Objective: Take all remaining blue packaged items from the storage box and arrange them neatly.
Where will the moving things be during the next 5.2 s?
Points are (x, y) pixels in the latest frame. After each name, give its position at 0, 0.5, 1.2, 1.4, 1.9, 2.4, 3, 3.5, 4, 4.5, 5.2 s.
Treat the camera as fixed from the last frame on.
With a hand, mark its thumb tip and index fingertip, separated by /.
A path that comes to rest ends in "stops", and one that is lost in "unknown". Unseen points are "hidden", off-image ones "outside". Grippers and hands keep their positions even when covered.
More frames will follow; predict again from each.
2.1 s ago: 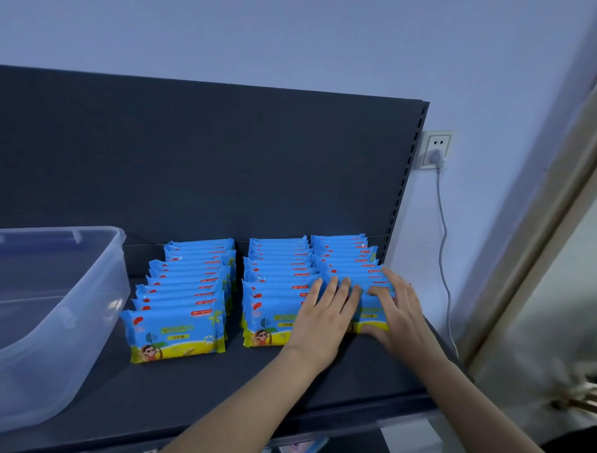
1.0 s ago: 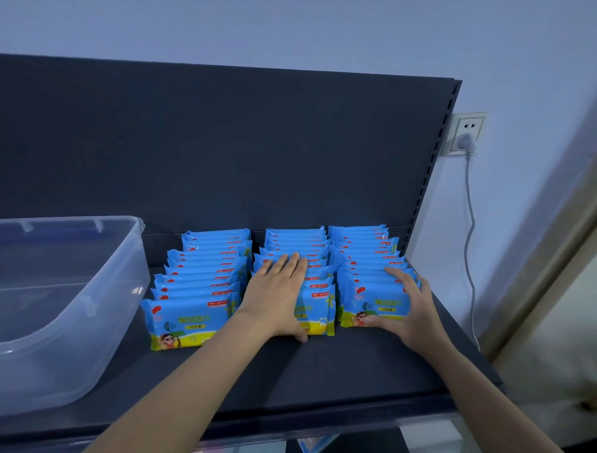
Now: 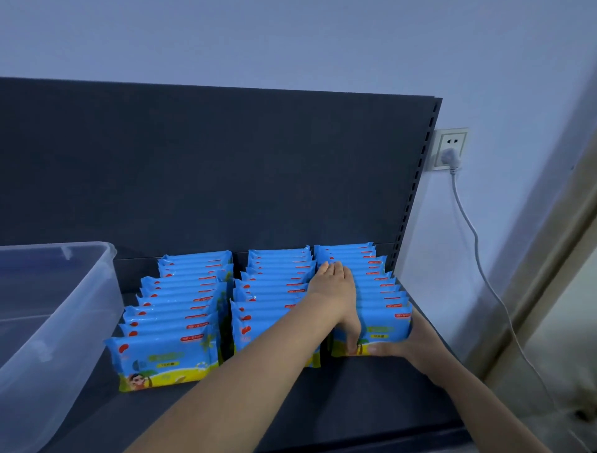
left hand: (354, 346)/(346, 259) (375, 345)/(356, 253) (372, 347)/(354, 254) (370, 343)/(353, 252) (271, 286)/(258, 263) (260, 355)/(255, 265) (292, 294)/(265, 244) (276, 263)/(256, 265) (267, 252)/(250, 264) (266, 248)/(254, 263) (168, 291)/(154, 269)
right hand: (369, 356)/(374, 309) (420, 254)/(377, 266) (410, 240)/(376, 253) (433, 237)/(412, 230) (254, 377)/(283, 265) (269, 363)/(285, 271) (259, 365)/(280, 266) (258, 361)/(285, 266) (259, 368)/(283, 267) (260, 370)/(279, 266) (255, 382)/(268, 274)

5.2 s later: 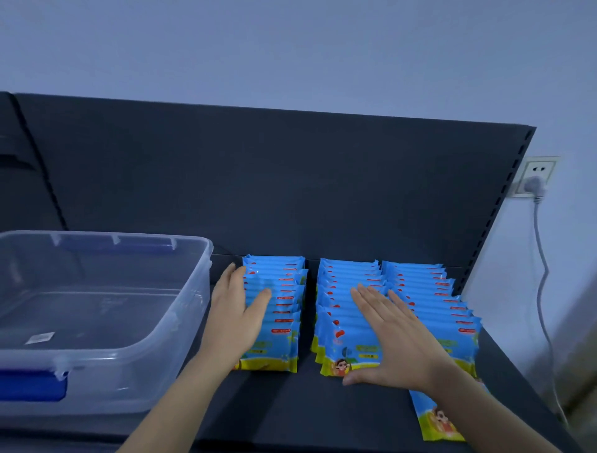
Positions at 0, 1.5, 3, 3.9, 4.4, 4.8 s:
blue and yellow wet wipes pack: (437, 413) (477, 364) (466, 355) (475, 358) (443, 366) (443, 366)
left hand: (265, 286)/(252, 265) (443, 383)/(444, 342) (438, 358)/(432, 289) (479, 371)/(456, 283) (368, 293)/(328, 229) (169, 227)/(139, 193)
right hand: (341, 379)/(352, 283) (477, 391)/(492, 363) (491, 300)/(449, 318) (525, 298)/(489, 306) (364, 270)/(371, 249) (196, 265)/(228, 259)

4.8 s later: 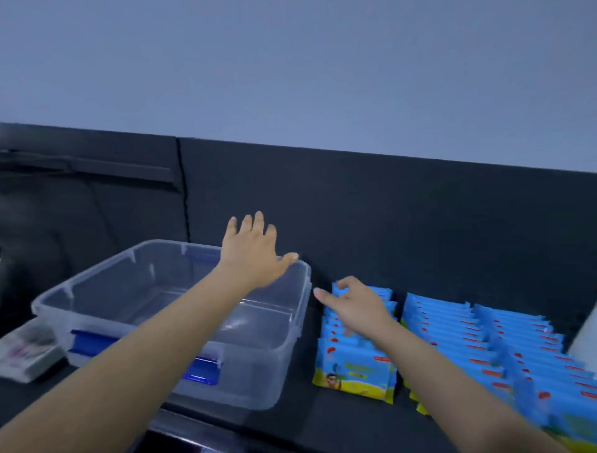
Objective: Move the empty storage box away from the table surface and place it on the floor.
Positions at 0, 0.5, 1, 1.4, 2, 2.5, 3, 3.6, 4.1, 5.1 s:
clear plastic storage box with blue latches: (187, 322) (192, 321) (183, 317) (94, 328) outside hidden hidden hidden outside outside
left hand: (296, 252)/(269, 221) (156, 267)/(126, 238) (130, 270)/(96, 254) outside unknown
right hand: (316, 288)/(335, 284) (287, 294)/(306, 294) (299, 290)/(303, 293) (232, 258)/(234, 265) outside outside unknown

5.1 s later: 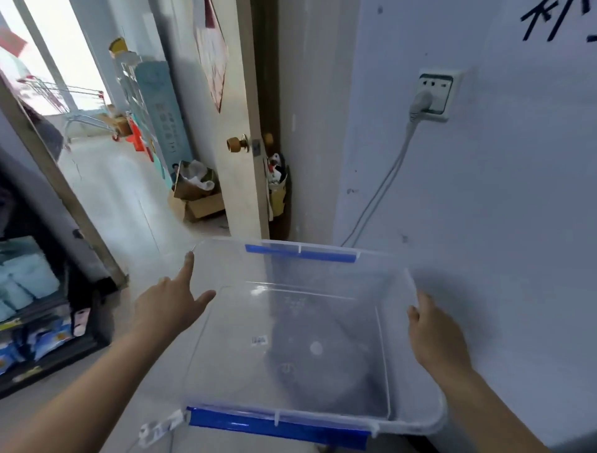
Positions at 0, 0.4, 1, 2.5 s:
clear plastic storage box with blue latches: (294, 341) (316, 319) (325, 332) (324, 341)
left hand: (213, 285)/(185, 245) (265, 282)/(253, 252) (280, 296)/(284, 273) (282, 306)/(286, 284)
right hand: (416, 307)/(418, 301) (399, 321)/(403, 318) (384, 366)/(397, 355) (375, 371)/(388, 365)

